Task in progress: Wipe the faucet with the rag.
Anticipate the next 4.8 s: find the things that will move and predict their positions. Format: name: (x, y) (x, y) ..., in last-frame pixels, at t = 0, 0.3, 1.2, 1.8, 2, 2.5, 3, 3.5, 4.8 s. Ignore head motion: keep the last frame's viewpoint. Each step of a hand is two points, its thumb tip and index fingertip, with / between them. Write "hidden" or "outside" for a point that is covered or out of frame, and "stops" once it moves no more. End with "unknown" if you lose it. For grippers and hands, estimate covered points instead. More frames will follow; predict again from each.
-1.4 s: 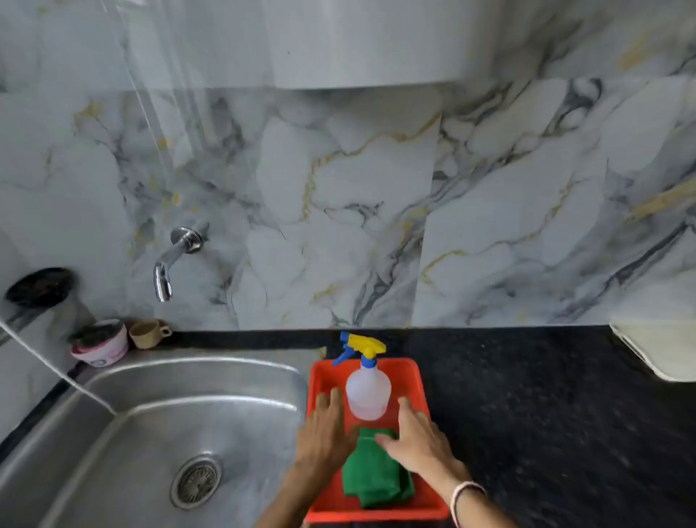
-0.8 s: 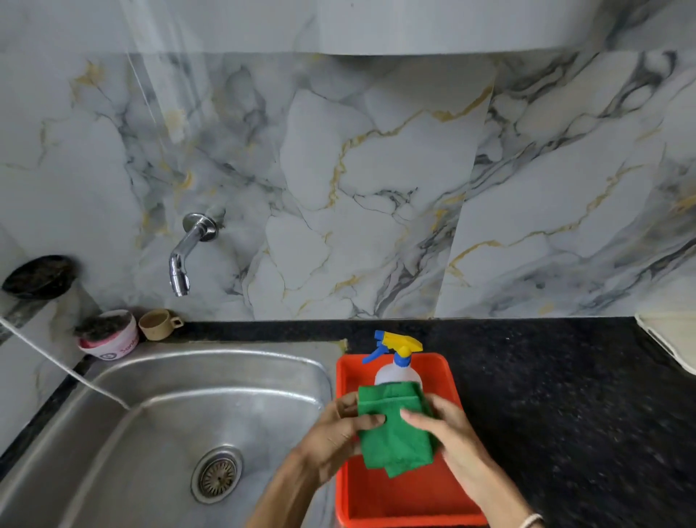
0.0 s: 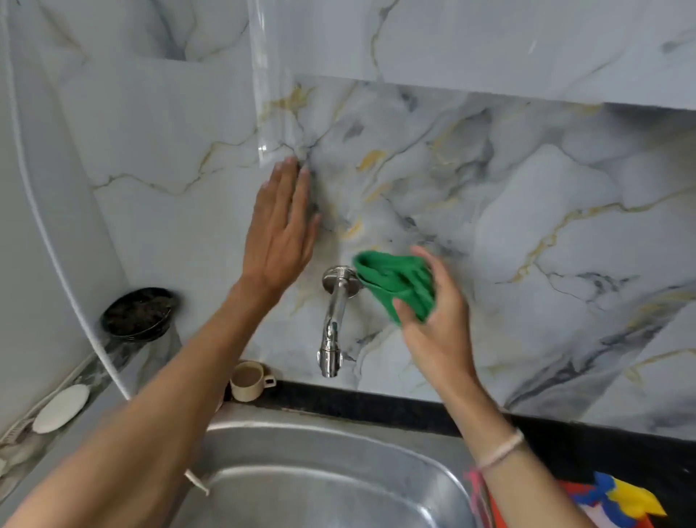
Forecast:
green rag: (397, 283) (326, 298) (315, 303) (319, 280) (311, 297) (311, 301) (343, 397) (325, 335) (324, 326)
right hand: (401, 308)/(407, 255) (350, 302)/(319, 285) (318, 310)/(306, 307) (337, 297)/(325, 260) (320, 305)/(309, 291) (290, 319)/(316, 284) (317, 416)/(349, 356) (364, 281)/(297, 312) (301, 348)/(310, 306)

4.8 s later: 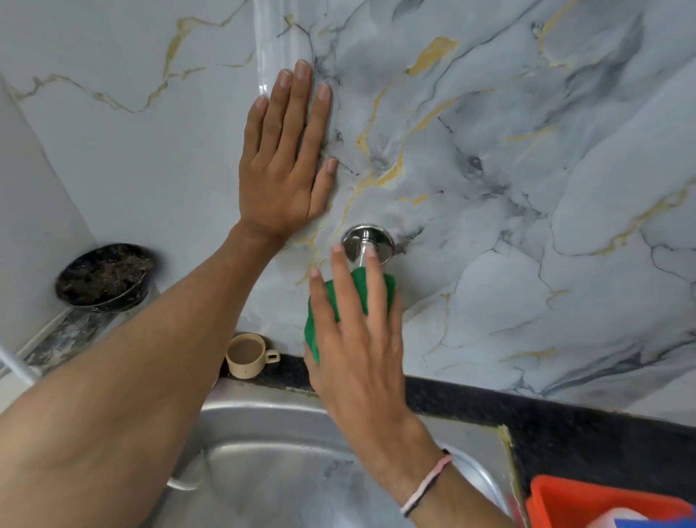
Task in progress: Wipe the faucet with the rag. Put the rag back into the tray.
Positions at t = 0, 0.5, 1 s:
green rag: (346, 305) outside outside
left hand: (323, 152)/(314, 81) (421, 352)/(411, 348) outside
right hand: (314, 331)/(325, 277) outside/(461, 516) outside

